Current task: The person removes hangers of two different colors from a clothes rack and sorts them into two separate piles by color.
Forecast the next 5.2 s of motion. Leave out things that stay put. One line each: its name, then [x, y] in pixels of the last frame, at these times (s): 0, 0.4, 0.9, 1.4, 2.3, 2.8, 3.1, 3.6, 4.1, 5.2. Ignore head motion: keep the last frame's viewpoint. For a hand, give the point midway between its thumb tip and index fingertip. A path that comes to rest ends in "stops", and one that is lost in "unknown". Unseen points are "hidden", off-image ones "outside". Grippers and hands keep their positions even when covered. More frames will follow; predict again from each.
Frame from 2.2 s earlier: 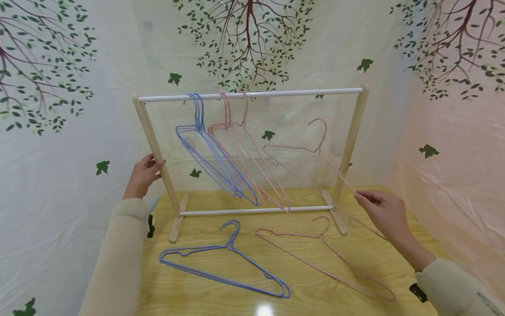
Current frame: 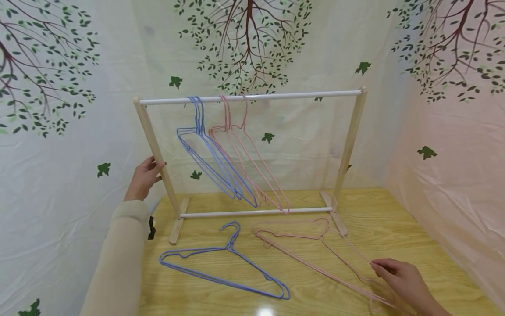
pink wire hanger: [252, 162] [252, 162] [252, 162] [252, 162] [252, 162] [252, 162] [254, 160] [258, 160] [264, 158] [303, 157]
right hand: [372, 265] [367, 265] [366, 259] [356, 235] [293, 169] [268, 160] [263, 163] [269, 160] [278, 160] [325, 159]

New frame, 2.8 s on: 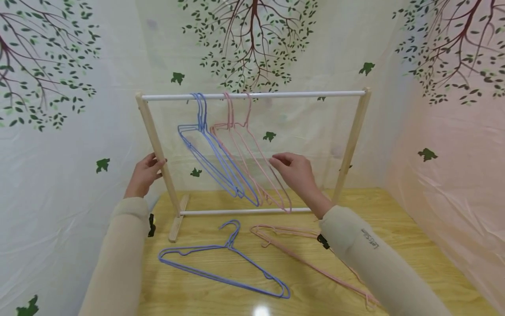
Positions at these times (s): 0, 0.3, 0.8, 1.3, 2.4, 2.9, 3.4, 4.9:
pink wire hanger: [256, 159] [256, 159] [260, 158] [266, 157] [305, 157] [326, 155] [317, 155] [347, 153]
right hand: [271, 159] [266, 162] [272, 159] [281, 159] [328, 159] [350, 161] [343, 159] [374, 157]

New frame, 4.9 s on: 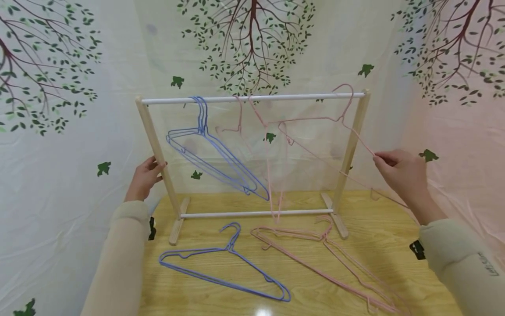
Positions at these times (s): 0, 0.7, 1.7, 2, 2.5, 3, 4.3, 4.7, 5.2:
pink wire hanger: [346, 154] [342, 175] [343, 198] [343, 197] [366, 195] [350, 201] [324, 243] [322, 251] [321, 253]
right hand: [374, 157] [368, 189] [373, 217] [375, 213] [386, 214] [380, 221] [362, 265] [356, 265] [357, 259]

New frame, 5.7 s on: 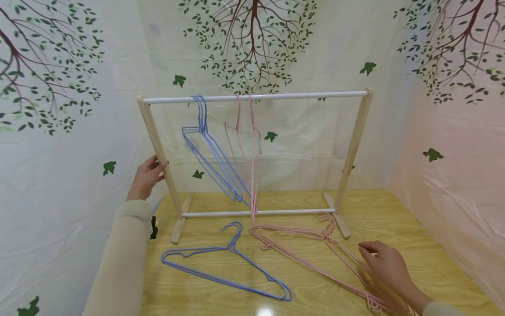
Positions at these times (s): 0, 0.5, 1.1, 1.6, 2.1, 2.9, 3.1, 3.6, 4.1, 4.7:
pink wire hanger: [256, 163] [256, 163] [256, 163] [254, 163] [258, 160] [274, 153] [281, 157] [306, 180] [328, 206] [327, 232]
right hand: [359, 247] [342, 216] [298, 168] [254, 151] [254, 153] [279, 147] [289, 156] [323, 183] [349, 211] [358, 243]

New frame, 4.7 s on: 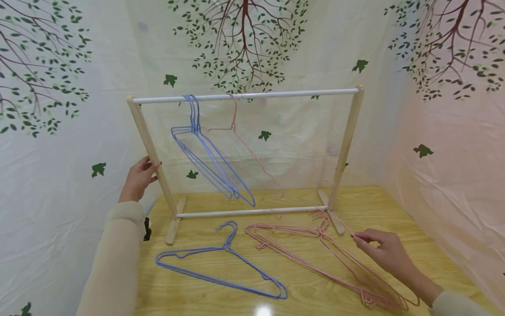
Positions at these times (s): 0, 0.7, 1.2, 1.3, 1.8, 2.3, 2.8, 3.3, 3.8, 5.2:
pink wire hanger: [325, 232] [322, 245] [315, 250] stops
pink wire hanger: [241, 155] [241, 155] [241, 155] [241, 155] [241, 155] [241, 155] [241, 155] [239, 156] [240, 155] [283, 160]
right hand: [354, 240] [349, 249] [347, 242] [347, 240] [342, 218] [316, 184] [289, 160] [256, 151] [256, 153] [304, 160]

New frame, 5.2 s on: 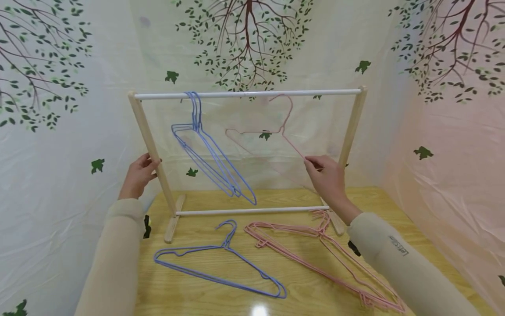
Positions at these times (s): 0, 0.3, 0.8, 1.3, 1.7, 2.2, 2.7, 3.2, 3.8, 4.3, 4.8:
pink wire hanger: [286, 160] [293, 174] [303, 200] [311, 226] [314, 241] [316, 245] [317, 247] [316, 248] [314, 254] stops
right hand: [305, 160] [314, 176] [326, 203] [335, 232] [341, 249] [347, 256] [349, 251] [349, 253] [350, 250] [350, 238] [355, 187]

